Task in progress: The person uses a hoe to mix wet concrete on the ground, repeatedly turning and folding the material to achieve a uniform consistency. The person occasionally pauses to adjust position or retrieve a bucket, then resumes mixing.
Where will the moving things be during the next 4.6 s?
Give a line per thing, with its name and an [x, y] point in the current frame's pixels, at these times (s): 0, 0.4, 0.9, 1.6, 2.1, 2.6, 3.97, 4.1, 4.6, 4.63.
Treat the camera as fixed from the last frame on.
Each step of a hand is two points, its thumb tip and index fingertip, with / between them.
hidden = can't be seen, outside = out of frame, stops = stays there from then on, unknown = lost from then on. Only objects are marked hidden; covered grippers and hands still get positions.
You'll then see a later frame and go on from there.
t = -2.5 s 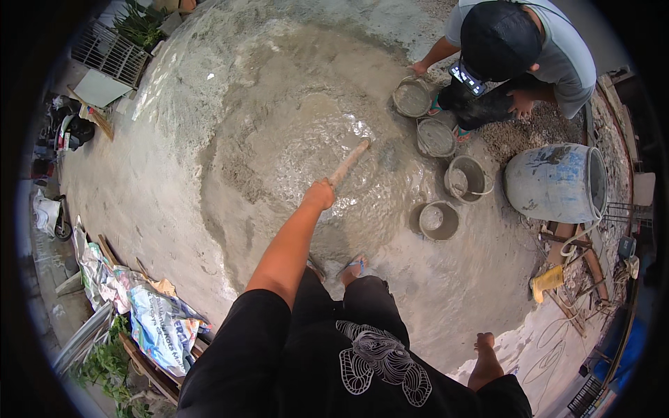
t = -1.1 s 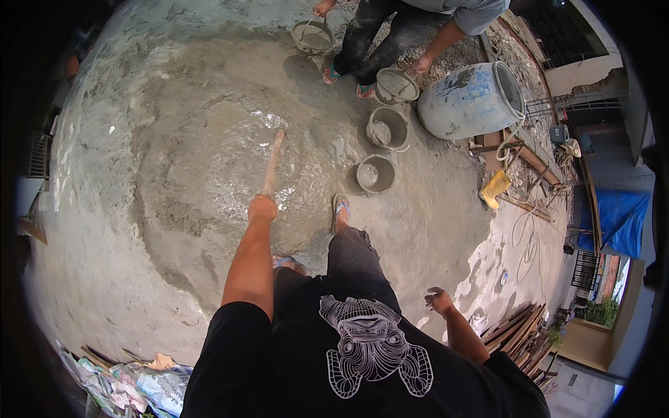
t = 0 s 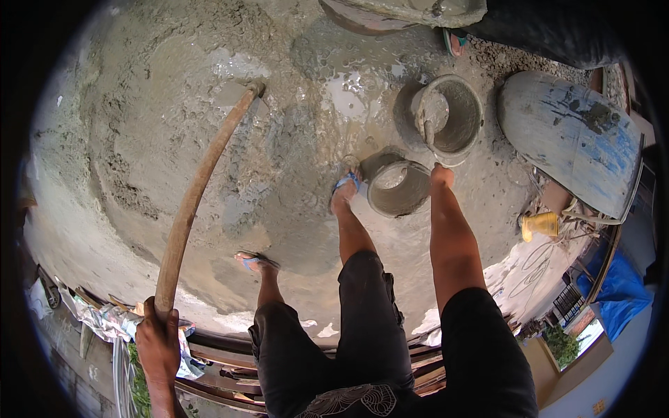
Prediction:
hoe with long wooden handle: [199, 183] [194, 176] [199, 172] [219, 217] [206, 240] [206, 240] [368, 220] [301, 207] [164, 204] [161, 210]
cement-coated bucket with handle: [448, 119] [449, 117] [440, 107] [415, 109] stops
left hand: [172, 312]/[157, 299] [163, 335]/[143, 315] [164, 332]/[143, 313] [225, 338]/[210, 320] [173, 321]/[182, 286] [168, 356]/[187, 308] [296, 321]/[298, 290] [276, 335]/[277, 301] [145, 292]/[152, 253] [141, 297]/[148, 258]
right hand: [435, 163]/[439, 171] [455, 154]/[452, 154] [448, 148]/[459, 146] [208, 202]/[217, 197] [224, 168]/[233, 164] [213, 181]/[219, 185] [382, 166]/[396, 160] [313, 135]/[322, 128] [169, 130]/[180, 122] [167, 136]/[178, 128]

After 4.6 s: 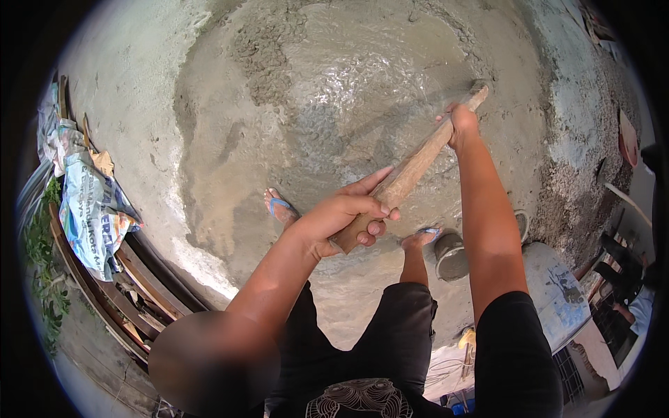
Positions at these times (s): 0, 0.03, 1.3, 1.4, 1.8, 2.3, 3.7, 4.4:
hoe with long wooden handle: [429, 154] [423, 154] [557, 309] [544, 304] [495, 262] [473, 201] [437, 175] [555, 292]
left hand: [384, 210]/[389, 173] [378, 211]/[383, 173] [562, 383]/[557, 339] [535, 371]/[547, 316] [396, 250]/[406, 229] [398, 291]/[397, 269] [487, 226]/[485, 225] [584, 354]/[568, 344]
right hand: [450, 106]/[450, 109] [444, 107]/[445, 109] [547, 267]/[541, 269] [543, 270]/[539, 271] [496, 255]/[501, 259] [478, 178]/[484, 175] [409, 131]/[405, 133] [534, 249]/[529, 249]

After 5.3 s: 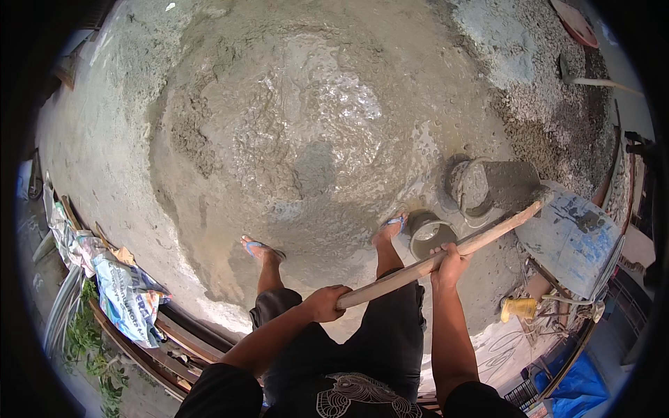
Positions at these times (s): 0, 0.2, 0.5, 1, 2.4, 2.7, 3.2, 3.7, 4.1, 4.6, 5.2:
hoe with long wooden handle: [450, 254] [383, 231] [279, 156] [240, 176] [538, 262] [467, 226] [442, 233] [418, 198] [343, 218] [315, 198] [344, 175]
left hand: [345, 311]/[351, 293] [313, 334]/[314, 313] [289, 253]/[280, 227] [250, 256]/[251, 220] [556, 357]/[533, 314] [375, 275]/[382, 254] [333, 307]/[340, 288] [362, 262]/[364, 245] [252, 290]/[251, 277] [253, 279]/[252, 265] [311, 272]/[313, 238]
right hand: [446, 243]/[458, 241] [373, 224]/[383, 216] [274, 120]/[280, 116] [234, 148]/[241, 142] [524, 216]/[520, 218] [462, 214]/[461, 215] [457, 211]/[457, 212] [438, 160]/[438, 162] [354, 197]/[356, 198] [337, 162]/[341, 164] [360, 124]/[365, 127]

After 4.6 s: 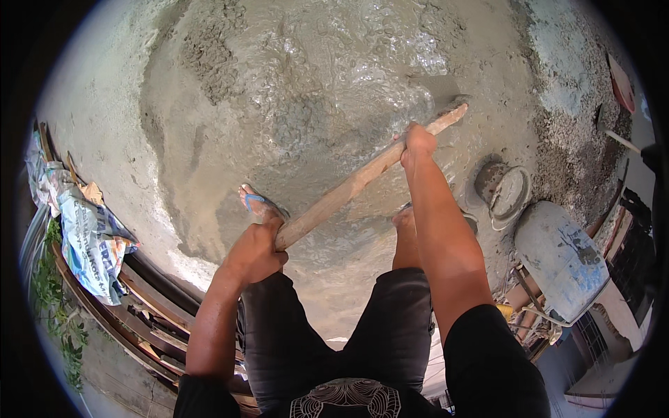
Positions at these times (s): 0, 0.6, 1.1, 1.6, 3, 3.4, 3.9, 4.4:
hoe with long wooden handle: [387, 160] [436, 145] [387, 203] [485, 288] [470, 196] [355, 182] [341, 195] [482, 297]
left hand: [280, 254]/[280, 233] [390, 260]/[390, 213] [413, 341]/[421, 291] [538, 409]/[522, 397] [380, 295]/[395, 269] [278, 278]/[293, 227] [368, 329]/[342, 255] outside/[501, 371]
right hand: [410, 124]/[411, 128] [447, 93]/[448, 97] [378, 148]/[377, 152] [446, 210]/[439, 212] [483, 160]/[484, 160] [391, 130]/[393, 131] [335, 138]/[334, 141] [460, 224]/[456, 223]

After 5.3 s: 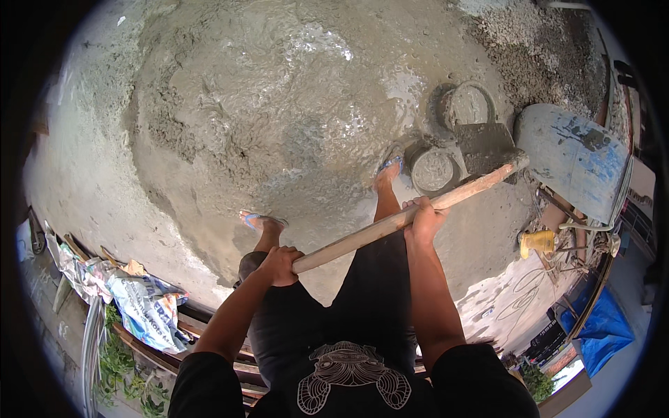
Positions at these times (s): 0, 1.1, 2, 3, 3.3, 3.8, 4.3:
hoe with long wooden handle: [413, 213] [284, 163] [417, 215] [471, 327] [467, 317] [449, 322] [444, 356]
left hand: [294, 274]/[304, 260] [320, 269]/[317, 237] [300, 234]/[302, 222] [219, 360]/[223, 361] [226, 336]/[220, 322] [252, 357]/[253, 350] [238, 337]/[231, 327]
right hand: [418, 197]/[433, 193] [278, 128]/[279, 131] [434, 205]/[435, 207] [466, 326]/[465, 326] [465, 313]/[464, 311] [444, 325]/[443, 325] [443, 380]/[446, 375]

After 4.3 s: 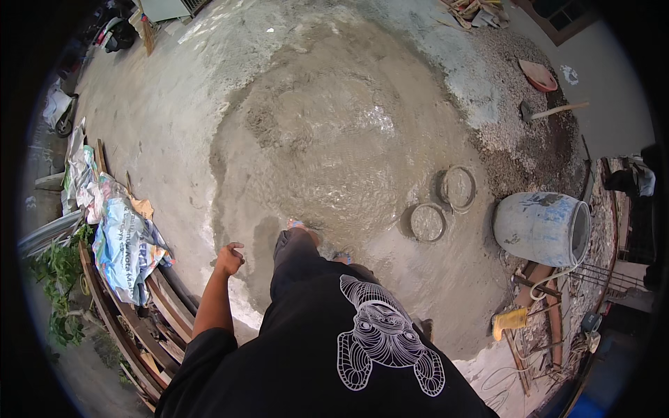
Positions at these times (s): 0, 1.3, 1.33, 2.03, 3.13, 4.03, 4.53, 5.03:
hoe with long wooden handle: [426, 329] [271, 97] [270, 97] [302, 128] [294, 142] [297, 90] [325, 132] [288, 114]
left hand: [242, 260]/[242, 250] [288, 120]/[283, 121] [285, 114]/[281, 117] [325, 157]/[324, 158] [329, 172]/[327, 174] [312, 113]/[312, 114] [348, 183]/[344, 184] [311, 145]/[310, 147]
right hand: [425, 360]/[427, 358] [279, 114]/[290, 98] [281, 116]/[292, 98] [316, 138]/[325, 135] [296, 154]/[300, 155] [297, 105]/[305, 96] [328, 162]/[332, 160] [289, 127]/[291, 128]

